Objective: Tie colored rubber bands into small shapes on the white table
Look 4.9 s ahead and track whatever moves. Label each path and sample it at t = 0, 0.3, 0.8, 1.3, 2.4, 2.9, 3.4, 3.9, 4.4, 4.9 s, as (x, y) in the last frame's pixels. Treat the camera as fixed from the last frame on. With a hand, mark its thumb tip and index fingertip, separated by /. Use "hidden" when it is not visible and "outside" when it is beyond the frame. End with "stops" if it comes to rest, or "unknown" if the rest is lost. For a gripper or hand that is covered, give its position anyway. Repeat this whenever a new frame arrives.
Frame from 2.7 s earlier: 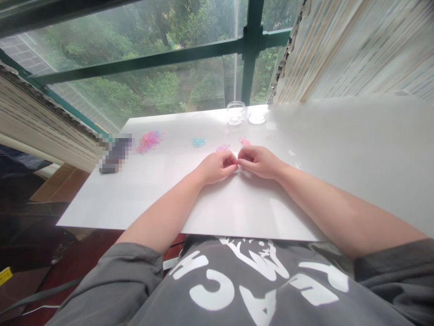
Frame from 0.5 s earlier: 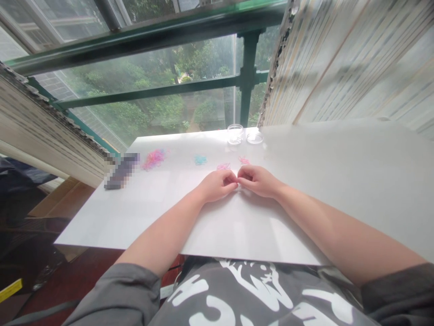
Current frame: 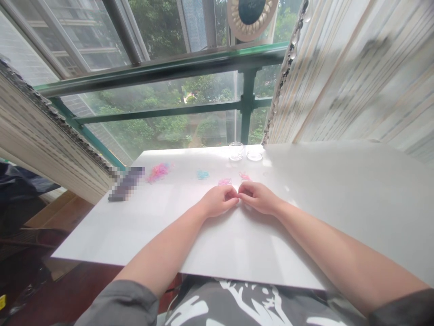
blue rubber band: (239, 197) (239, 197) (238, 196) (234, 193) (198, 174) (201, 175) hidden hidden hidden hidden
left hand: (237, 201)/(237, 201) (237, 200)/(237, 201) (237, 199)/(236, 201) (233, 196)/(233, 195) (197, 175)/(197, 176) (200, 175)/(200, 175) (191, 170)/(195, 167) (155, 181)/(155, 177) (159, 182)/(160, 179) (162, 179)/(162, 179)

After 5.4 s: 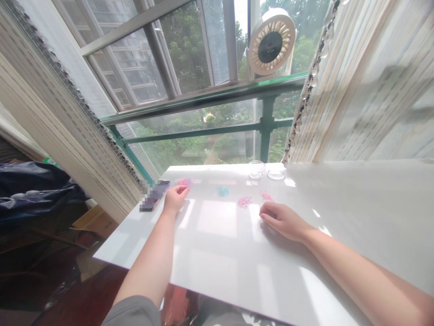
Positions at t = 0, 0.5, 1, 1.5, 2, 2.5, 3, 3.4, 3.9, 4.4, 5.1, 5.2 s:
pink rubber band: (189, 188) (218, 196) (260, 207) (260, 215) stops
left hand: (189, 189)/(188, 189) (217, 195)/(216, 195) (258, 208)/(258, 208) (260, 217)/(259, 217) (260, 220)/(259, 221) stops

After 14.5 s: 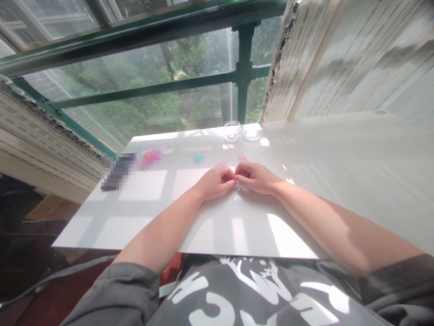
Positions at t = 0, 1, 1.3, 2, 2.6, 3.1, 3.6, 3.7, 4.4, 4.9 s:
left hand: (235, 182)/(235, 183) (234, 183)/(235, 183) (234, 183)/(234, 183) (235, 183)/(235, 183) (219, 170)/(222, 171) (225, 178)/(228, 177) (233, 182)/(233, 182) (234, 183)/(234, 184) (234, 180)/(235, 182) (230, 179)/(231, 180)

